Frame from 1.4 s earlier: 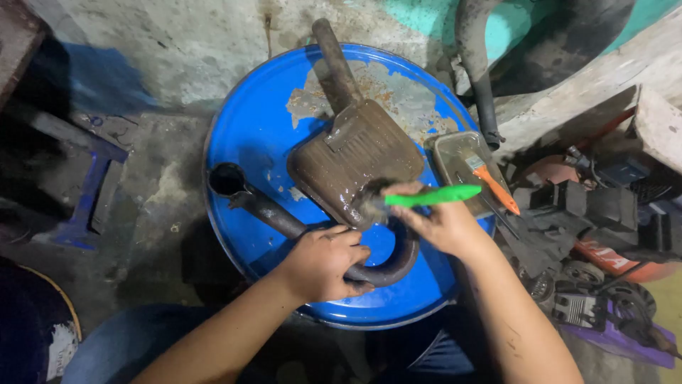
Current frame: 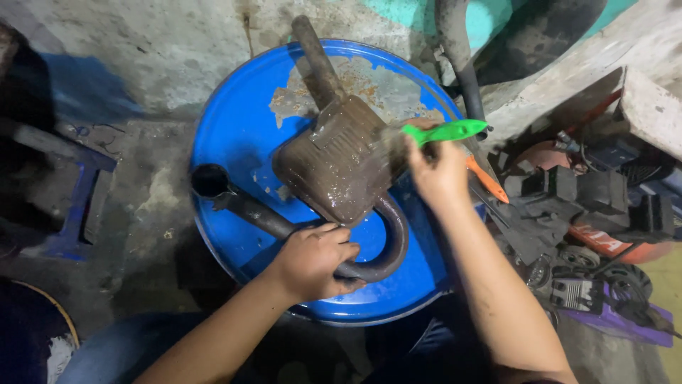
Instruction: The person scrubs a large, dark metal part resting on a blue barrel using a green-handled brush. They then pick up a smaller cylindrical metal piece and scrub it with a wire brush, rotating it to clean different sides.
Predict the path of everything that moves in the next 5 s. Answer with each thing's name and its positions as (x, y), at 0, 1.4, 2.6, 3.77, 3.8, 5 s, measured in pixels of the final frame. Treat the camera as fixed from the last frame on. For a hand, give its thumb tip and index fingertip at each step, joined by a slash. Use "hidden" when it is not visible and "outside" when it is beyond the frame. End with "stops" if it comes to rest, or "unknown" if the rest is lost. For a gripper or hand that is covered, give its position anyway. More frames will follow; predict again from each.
green-handled paintbrush: (432, 134) (389, 169) (399, 189) (354, 175) (343, 193) (329, 209)
right hand: (407, 136)/(414, 127) (371, 183)/(384, 158) (387, 200)/(390, 187) (349, 170)/(349, 152) (338, 187)/(333, 168) (331, 195)/(317, 185)

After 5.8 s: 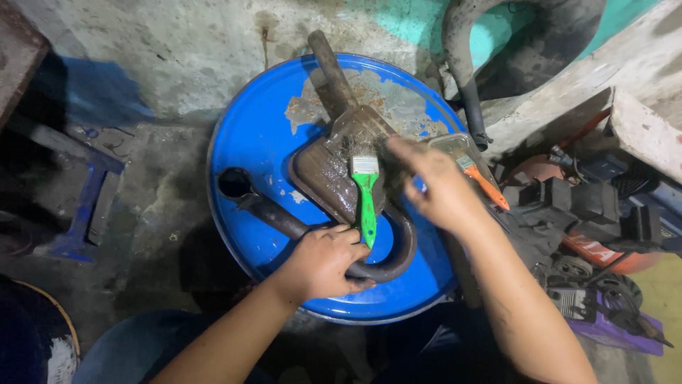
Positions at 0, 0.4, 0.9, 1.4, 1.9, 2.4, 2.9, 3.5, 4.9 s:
small white scrap: hidden hidden hidden hidden hidden hidden (413, 190) (314, 211) (261, 202)
right hand: (404, 178)/(388, 138) (428, 191)/(424, 187) (422, 192)/(422, 194) (423, 183)/(432, 182) (425, 186)/(423, 176) (418, 190)/(418, 193) (417, 195)/(415, 188) (317, 213)/(311, 202) (283, 220)/(272, 216)

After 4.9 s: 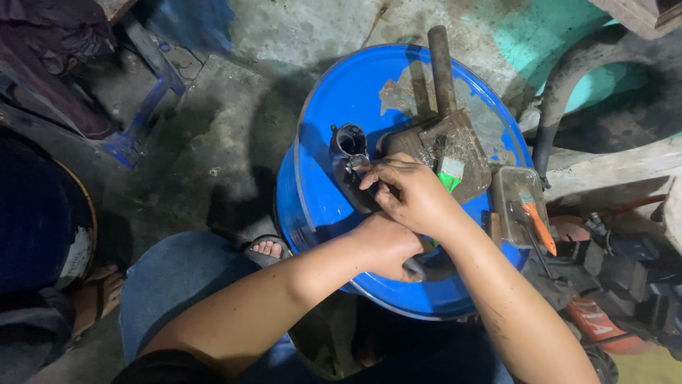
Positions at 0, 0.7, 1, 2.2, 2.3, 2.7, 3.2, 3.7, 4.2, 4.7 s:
green-handled paintbrush: (448, 181) (448, 181) (448, 181) (494, 160) (514, 153) (500, 148) (464, 166) (446, 168) (491, 146) (427, 143)
right hand: (371, 192)/(362, 184) (369, 191)/(361, 192) (372, 188)/(370, 187) (518, 171)/(520, 155) (528, 148)/(534, 143) (470, 160)/(471, 144) (432, 168)/(433, 161) (425, 169)/(435, 154) (470, 148)/(474, 139) (408, 147)/(409, 129)

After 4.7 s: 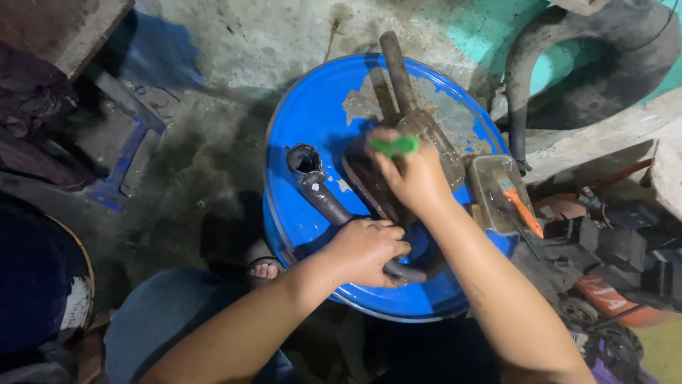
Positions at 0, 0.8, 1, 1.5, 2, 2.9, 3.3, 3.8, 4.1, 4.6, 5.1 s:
green-handled paintbrush: (388, 146) (353, 208) (372, 168) (335, 98) (343, 92) (333, 171) (418, 181) (464, 105) (445, 76) (497, 128) (496, 173)
right hand: (370, 153)/(367, 136) (360, 213)/(352, 199) (359, 180)/(363, 168) (339, 129)/(348, 122) (355, 116)/(362, 106) (346, 183)/(342, 164) (392, 188)/(395, 177) (434, 111)/(440, 108) (416, 88)/(417, 78) (465, 130)/(471, 128) (469, 166)/(476, 162)

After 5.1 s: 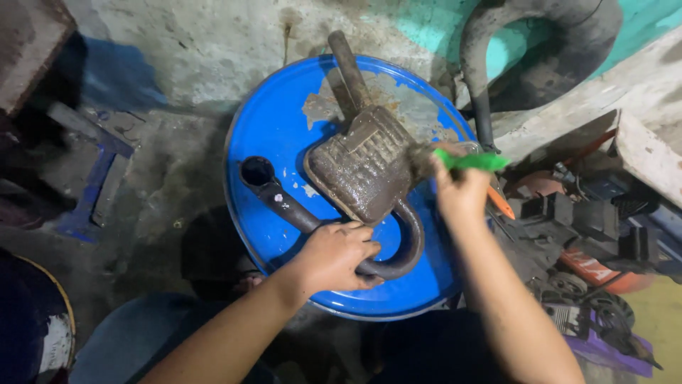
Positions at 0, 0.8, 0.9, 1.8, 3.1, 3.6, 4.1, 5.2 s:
green-handled paintbrush: (456, 161) (359, 201) (393, 166) (500, 157) (412, 167) (399, 144) (451, 117) (470, 159)
right hand: (432, 157)/(438, 152) (345, 203)/(342, 187) (367, 173)/(364, 162) (480, 158)/(484, 154) (379, 172)/(380, 162) (384, 148)/(387, 134) (426, 120)/(428, 111) (447, 153)/(449, 147)

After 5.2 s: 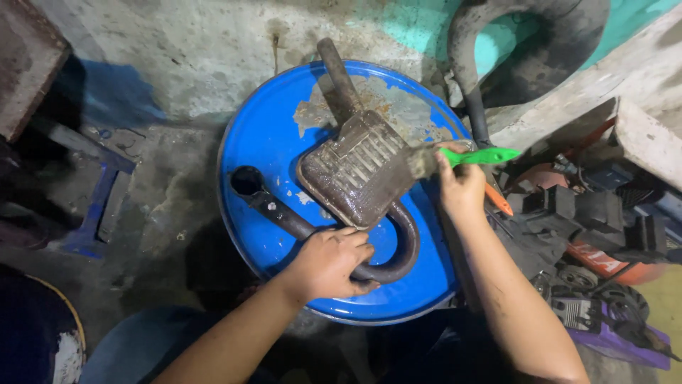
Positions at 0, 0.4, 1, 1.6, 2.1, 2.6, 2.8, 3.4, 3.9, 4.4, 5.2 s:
green-handled paintbrush: (464, 158) (419, 196) (417, 112) (320, 159) (291, 180) (306, 191) (340, 216) (349, 219) (324, 200) (294, 93) (298, 77)
left hand: (373, 285)/(363, 263) (373, 286)/(364, 262) (373, 287)/(362, 262) (371, 291)/(367, 259) (375, 285)/(362, 259) (374, 285)/(362, 261) (375, 285)/(363, 258) (375, 286)/(367, 262) (373, 285)/(363, 266) (374, 288)/(359, 268) (360, 280)/(358, 267)
right hand: (440, 153)/(441, 147) (393, 199)/(394, 186) (395, 116)/(398, 104) (307, 167)/(305, 149) (295, 192)/(296, 174) (303, 201)/(304, 186) (335, 228)/(336, 211) (339, 233)/(341, 214) (311, 212)/(315, 191) (290, 119)/(307, 113) (303, 107)/(320, 106)

